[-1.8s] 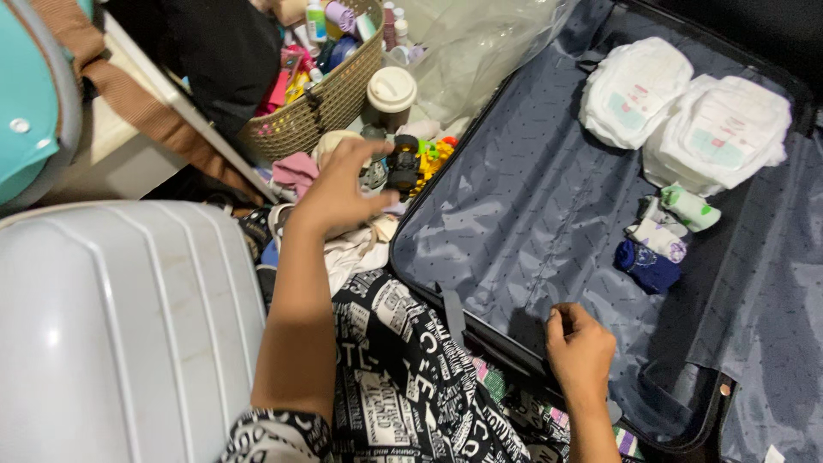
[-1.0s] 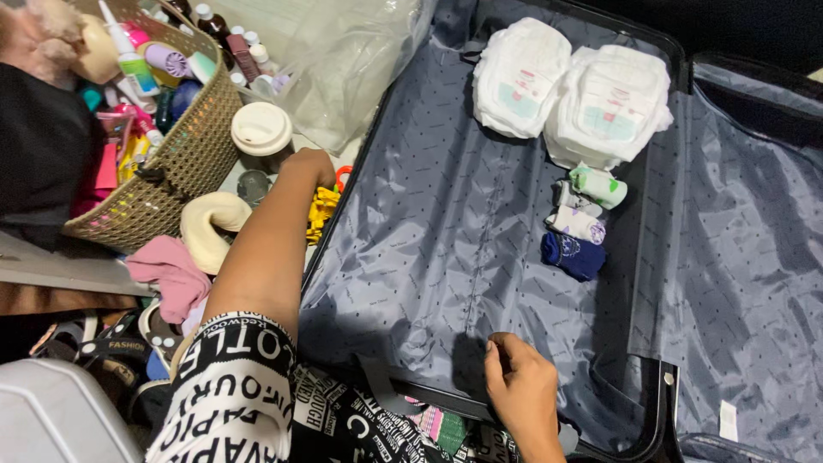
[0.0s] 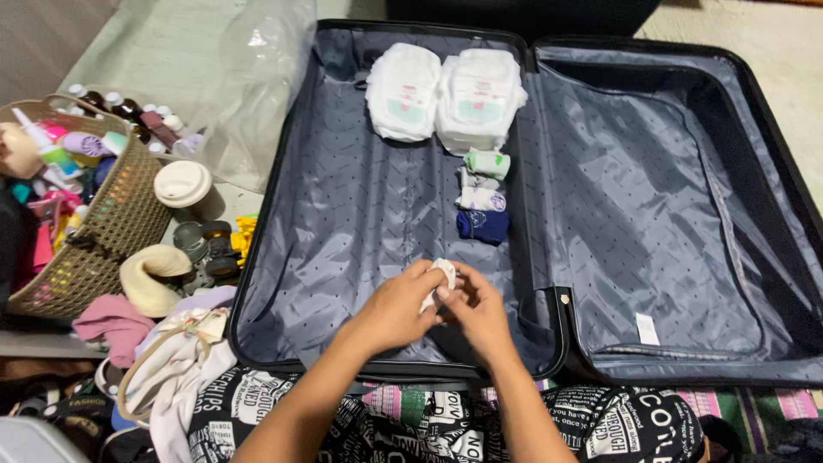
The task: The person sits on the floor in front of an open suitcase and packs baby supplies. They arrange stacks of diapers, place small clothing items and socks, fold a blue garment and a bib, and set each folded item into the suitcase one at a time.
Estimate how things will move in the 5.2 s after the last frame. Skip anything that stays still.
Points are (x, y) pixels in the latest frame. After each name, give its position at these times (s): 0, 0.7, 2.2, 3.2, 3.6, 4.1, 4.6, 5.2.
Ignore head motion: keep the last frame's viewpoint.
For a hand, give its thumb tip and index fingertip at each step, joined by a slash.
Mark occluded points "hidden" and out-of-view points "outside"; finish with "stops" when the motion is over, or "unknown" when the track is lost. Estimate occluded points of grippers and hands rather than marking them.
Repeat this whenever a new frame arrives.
pale pink rolled socks: (440, 278) (484, 192) (481, 191) (475, 181) stops
navy blue folded garment: (482, 226) (482, 226) (482, 226) (486, 168) (480, 159) stops
left hand: (432, 308)/(440, 284) (412, 286)/(402, 230) (422, 314)/(430, 281) (423, 316)/(431, 287) (421, 297)/(427, 274) (207, 289)/(192, 268) (162, 309)/(159, 306) (183, 315)/(162, 302)
right hand: (443, 290)/(445, 265) (495, 183)/(495, 189) (485, 208)/(496, 205) (499, 184)/(496, 177) (475, 207)/(485, 189) (450, 307)/(458, 296) (444, 311)/(450, 306) (441, 308)/(448, 304)

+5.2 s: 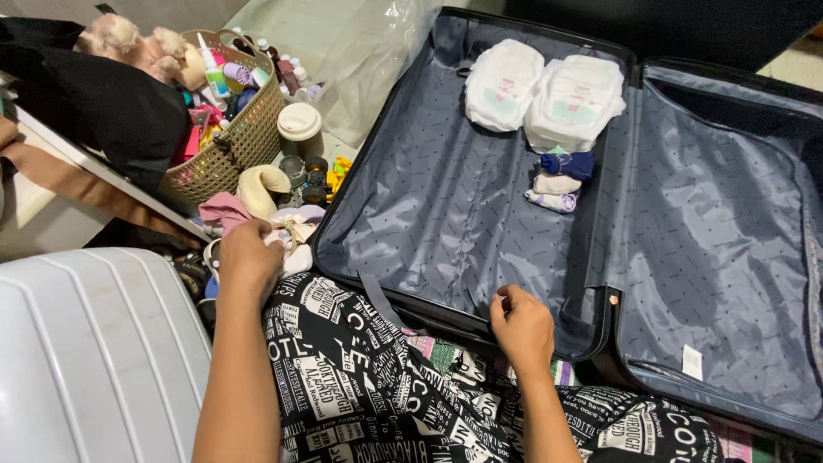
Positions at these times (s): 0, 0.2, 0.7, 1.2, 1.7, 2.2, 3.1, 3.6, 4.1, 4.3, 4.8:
cream bow headband: (291, 231) (289, 226) (255, 177) (507, 242) (510, 262) (507, 300) (499, 275) (510, 272) (547, 195) (542, 179) (538, 183)
left hand: (276, 239)/(263, 224) (279, 238)/(261, 230) (225, 192)/(223, 195) (468, 241)/(466, 243) (485, 256)/(488, 249) (490, 288)/(512, 271) (484, 260)/(490, 243) (493, 266)/(489, 231) (465, 276)/(460, 248) (470, 282)/(464, 254) (474, 283)/(475, 257)
right hand: (495, 296)/(502, 295) (494, 298)/(501, 295) (494, 299)/(499, 298) (532, 299)/(530, 286) (549, 309)/(545, 303) (518, 305)/(517, 291) (480, 299)/(480, 287) (495, 281)/(498, 286) (532, 209)/(545, 221) (530, 192)/(539, 197) (501, 209)/(523, 198)

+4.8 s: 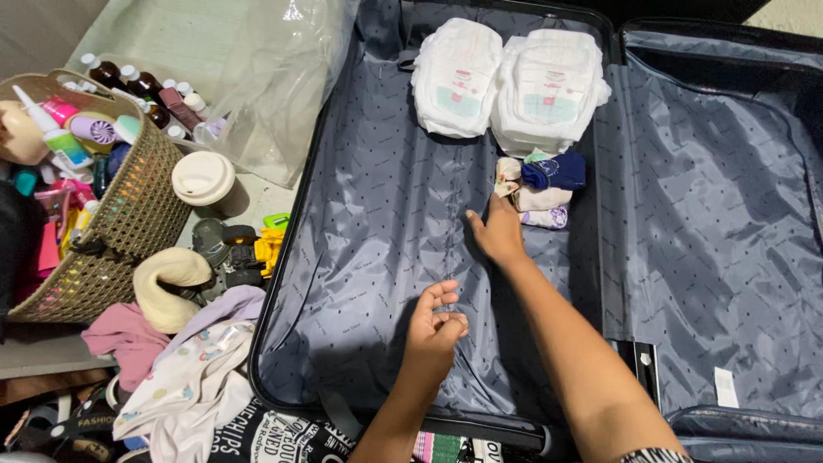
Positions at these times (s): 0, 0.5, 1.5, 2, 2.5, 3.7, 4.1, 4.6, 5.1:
pink flower headband: (125, 340) (125, 340) (102, 302) (353, 301) (459, 329) (498, 315) (503, 316) (477, 314) (515, 351)
left hand: (459, 321)/(454, 286) (462, 298)/(459, 271) (140, 292)/(132, 285) (342, 294)/(330, 270) (441, 322)/(418, 272) (476, 320)/(485, 325) (499, 347)/(495, 326) (482, 313)/(482, 290) (509, 332)/(512, 309)
right hand: (471, 211)/(493, 194) (495, 218)/(501, 200) (486, 333)/(487, 326) (468, 339)/(471, 334) (471, 367)/(477, 310) (485, 335)/(504, 294) (490, 343)/(507, 292) (471, 352)/(466, 324) (544, 320)/(507, 308)

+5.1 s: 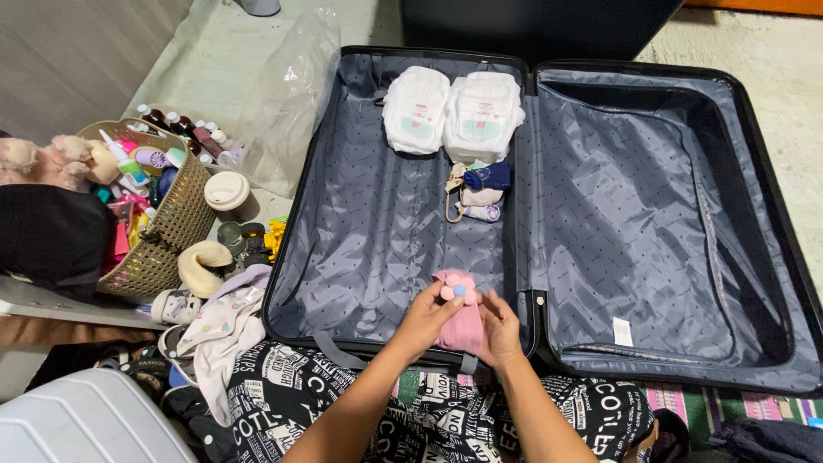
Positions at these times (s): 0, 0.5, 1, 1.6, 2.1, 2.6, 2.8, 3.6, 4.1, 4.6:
pink flower headband: (460, 313) (464, 303) (454, 291) (452, 253) (457, 209) (459, 211) (460, 215) (451, 196) stops
white patterned baby bib: (220, 327) (220, 327) (220, 327) (220, 327) (220, 327) (220, 327) (220, 327) (220, 327) (220, 327) (232, 315)
left hand: (458, 301)/(463, 286) (433, 313)/(417, 272) (459, 297)/(447, 284) (452, 259)/(450, 253) (459, 207)/(439, 187) (454, 222)/(458, 202) (454, 212)/(457, 198) (376, 316)/(365, 283) (219, 333)/(208, 307) (214, 317)/(204, 316)
right hand: (490, 294)/(463, 288) (470, 299)/(464, 286) (462, 299)/(457, 280) (478, 304)/(480, 287) (461, 323)/(457, 312) (458, 330)/(457, 314) (458, 332)/(457, 317) (456, 307)/(461, 276) (453, 321)/(455, 297) (453, 319)/(456, 303)

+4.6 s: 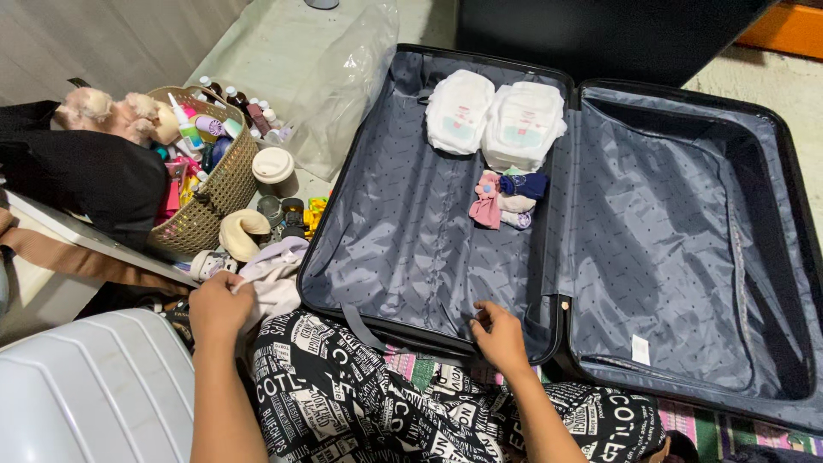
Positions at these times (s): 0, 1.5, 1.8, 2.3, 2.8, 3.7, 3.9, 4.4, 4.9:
white patterned baby bib: (267, 286) (495, 270) (532, 316) (513, 347) (507, 347) (479, 324) (476, 318) (493, 346) (502, 355)
left hand: (247, 287)/(238, 285) (506, 339)/(510, 303) (527, 406)/(535, 390) (476, 319)/(464, 279) (463, 310)/(464, 312) (430, 280)/(438, 277) (426, 278)/(433, 273) (465, 348)/(470, 296) (484, 366)/(482, 344)
right hand: (473, 322)/(477, 306) (509, 292)/(471, 290) (573, 305)/(538, 284) (549, 304)/(509, 288) (547, 300)/(504, 289) (541, 308)/(509, 301) (520, 317)/(512, 301) (499, 339)/(486, 309) (510, 344)/(496, 314)

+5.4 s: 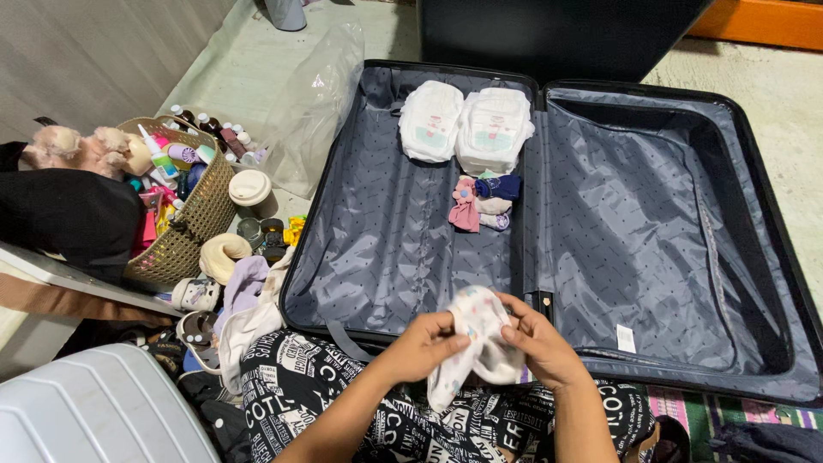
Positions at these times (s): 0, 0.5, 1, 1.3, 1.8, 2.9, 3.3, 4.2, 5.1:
white patterned baby bib: (476, 341) (459, 312) (462, 314) (462, 317) (464, 319) (465, 313) (496, 335) (467, 311) (540, 282)
left hand: (467, 342)/(475, 336) (440, 305)/(451, 295) (437, 306)/(448, 299) (437, 307)/(447, 300) (433, 300)/(430, 293) (430, 312)/(428, 296) (458, 346)/(448, 332) (460, 325)/(468, 301) (416, 312)/(425, 302)
right hand: (502, 329)/(488, 298) (492, 331)/(478, 317) (511, 311)/(493, 300) (504, 323)/(492, 304) (510, 310)/(504, 292) (504, 315)/(505, 308) (534, 289)/(529, 289) (528, 304)/(479, 316) (542, 311)/(541, 285)

